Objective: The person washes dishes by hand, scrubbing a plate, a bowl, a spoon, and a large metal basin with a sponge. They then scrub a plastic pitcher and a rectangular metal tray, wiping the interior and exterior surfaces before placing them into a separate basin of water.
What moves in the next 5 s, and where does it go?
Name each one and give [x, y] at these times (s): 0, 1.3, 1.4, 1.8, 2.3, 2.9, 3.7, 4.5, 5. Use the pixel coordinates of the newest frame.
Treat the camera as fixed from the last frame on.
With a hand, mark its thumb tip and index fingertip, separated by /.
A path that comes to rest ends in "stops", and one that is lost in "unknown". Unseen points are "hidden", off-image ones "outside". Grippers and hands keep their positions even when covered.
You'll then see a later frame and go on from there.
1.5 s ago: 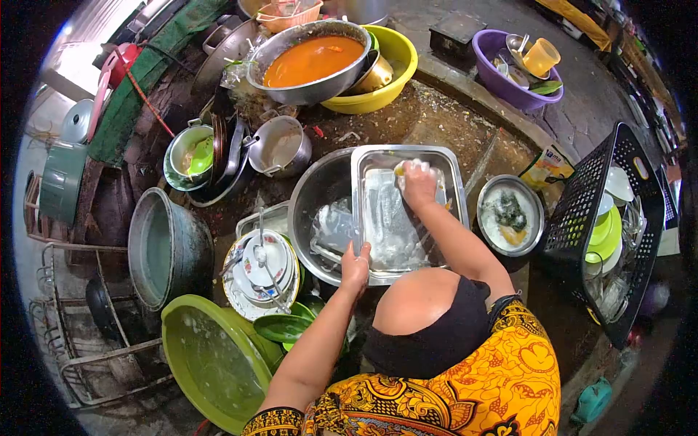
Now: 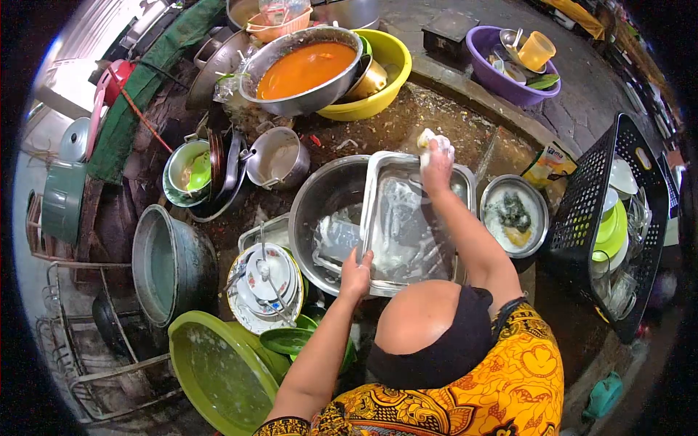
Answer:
rectangular metal tray: [418, 223] [399, 212] [394, 207] [394, 197] [446, 168] [488, 163] [398, 147] [412, 195] [416, 207]
soapy yellow sponge: [432, 143] [451, 149] [442, 142] [432, 143] [481, 153] [463, 167] [434, 189] [387, 215] [383, 223]
left hand: [374, 251]/[362, 248] [361, 246]/[354, 240] [359, 242]/[354, 235] [363, 233]/[354, 218] [408, 230]/[410, 203] [427, 225]/[441, 202] [367, 213]/[360, 203] [365, 239]/[371, 241] [360, 244]/[369, 248]
right hand: [421, 156]/[423, 145] [449, 156]/[446, 143] [447, 158]/[442, 142] [433, 157]/[425, 141] [479, 156]/[483, 149] [457, 185]/[450, 172] [432, 199]/[434, 184] [379, 214]/[378, 213] [382, 235]/[381, 213]

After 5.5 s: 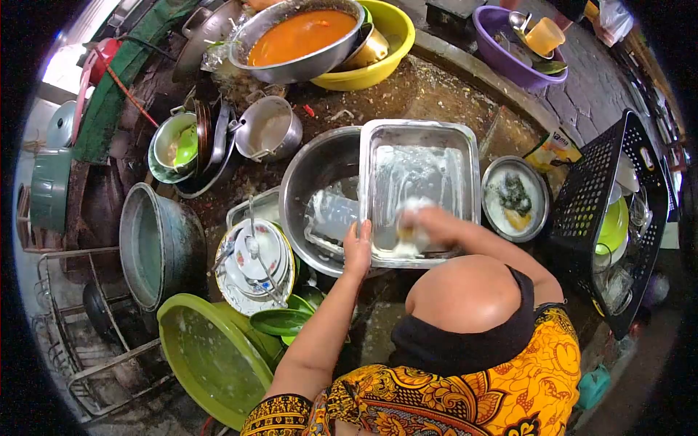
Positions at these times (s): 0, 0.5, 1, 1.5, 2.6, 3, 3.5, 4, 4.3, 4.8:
rectangular metal tray: [419, 192] [417, 191] [415, 190] [411, 191] [373, 163] [388, 155] [390, 118] [405, 158] [374, 171] [381, 190]
soapy yellow sponge: [411, 221] [381, 215] [371, 158] [375, 167] [385, 221] [399, 202] [478, 109] [378, 107] [377, 174] [363, 153]
left hand: [368, 221]/[364, 222] [368, 223]/[363, 222] [371, 228]/[352, 222] [364, 230]/[349, 227] [324, 202]/[316, 193] [367, 217]/[359, 205] [347, 158]/[335, 170] [326, 184]/[337, 195] [307, 201]/[326, 201] [319, 217]/[334, 216]
right hand: [417, 231]/[404, 217] [382, 222]/[376, 212] [370, 169]/[367, 155] [378, 184]/[366, 164] [391, 242]/[380, 218] [399, 215]/[401, 197] [443, 136]/[482, 89] [365, 138]/[360, 104] [381, 191]/[374, 168] [362, 176]/[360, 160]

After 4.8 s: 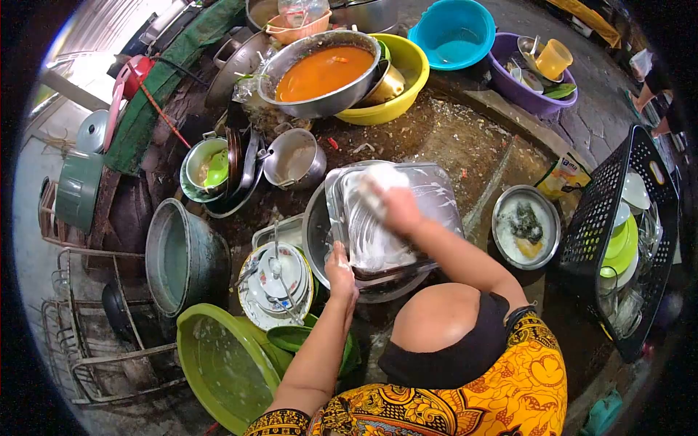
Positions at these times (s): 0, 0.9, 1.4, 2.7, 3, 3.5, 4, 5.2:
rectangular metal tray: [394, 220] [413, 178] [415, 208] [390, 167] [391, 167] [394, 165] [403, 154] [347, 141]
soapy yellow sponge: [377, 186] [345, 199] [406, 124] [454, 193] [454, 198] [442, 202] [430, 207] [394, 179]
left hand: [336, 243]/[351, 243] [354, 226]/[360, 223] [353, 222]/[357, 219] [326, 219]/[335, 221] [329, 219]/[338, 224] [330, 219]/[341, 222] [361, 221]/[368, 229] [314, 204]/[332, 205]
right hand: [376, 207]/[375, 193] [347, 219]/[336, 205] [393, 128]/[401, 113] [461, 167]/[443, 168] [459, 171]/[440, 173] [457, 173]/[437, 176] [433, 188]/[419, 190] [406, 188]/[398, 161]

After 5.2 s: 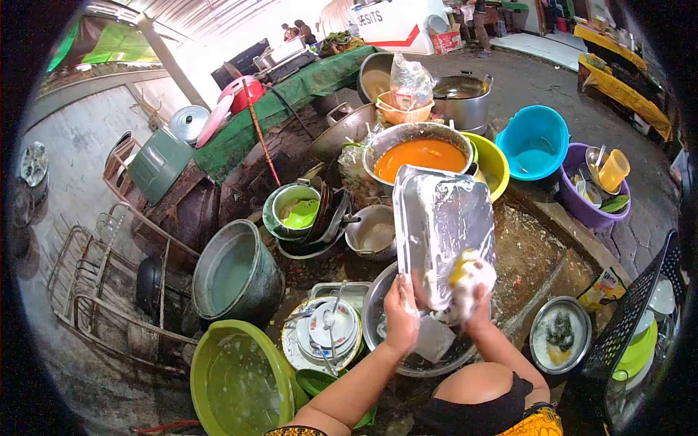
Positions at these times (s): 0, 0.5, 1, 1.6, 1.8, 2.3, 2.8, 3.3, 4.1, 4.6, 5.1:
rectangular metal tray: [444, 238] [449, 259] [462, 263] [455, 265] [465, 258] [474, 279] [457, 233] [425, 279] [408, 326] [417, 319] [417, 319]
soapy yellow sponge: [467, 275] [449, 275] [431, 285] [429, 318] [442, 281] [528, 235] [479, 311] [496, 297] [499, 293] [486, 285] [444, 286]
left hand: [406, 279]/[417, 283] [401, 287]/[419, 282] [403, 285]/[426, 280] [395, 283]/[424, 284] [412, 286]/[436, 289] [426, 303]/[435, 302] [408, 279]/[420, 280] [365, 309]/[364, 310] [348, 343]/[350, 338] [297, 362]/[290, 347] [286, 375]/[285, 364]
right hand: [475, 284]/[472, 261] [450, 285]/[454, 275] [428, 308]/[423, 297] [430, 343]/[418, 335] [438, 304]/[427, 290] [525, 228]/[525, 224] [485, 292]/[479, 294] [510, 284]/[504, 281] [513, 281]/[507, 278] [500, 276]/[493, 274] [446, 271]/[444, 273]

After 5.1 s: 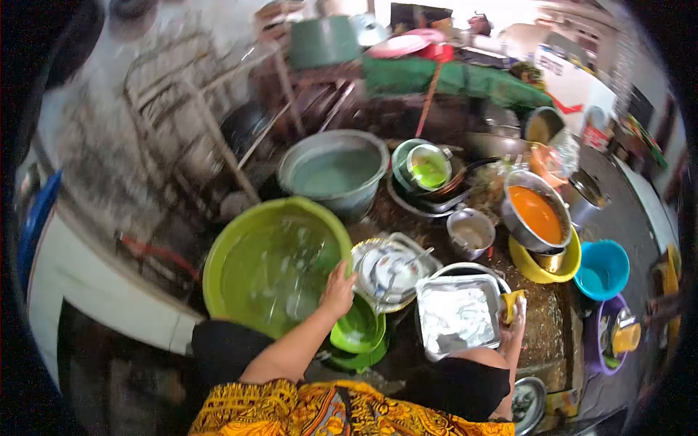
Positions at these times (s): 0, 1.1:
soapy yellow sponge: [510, 305] [456, 250]
left hand: [349, 286]/[356, 277] [350, 273]/[356, 249]
right hand: [521, 297]/[515, 297] [453, 249]/[460, 248]

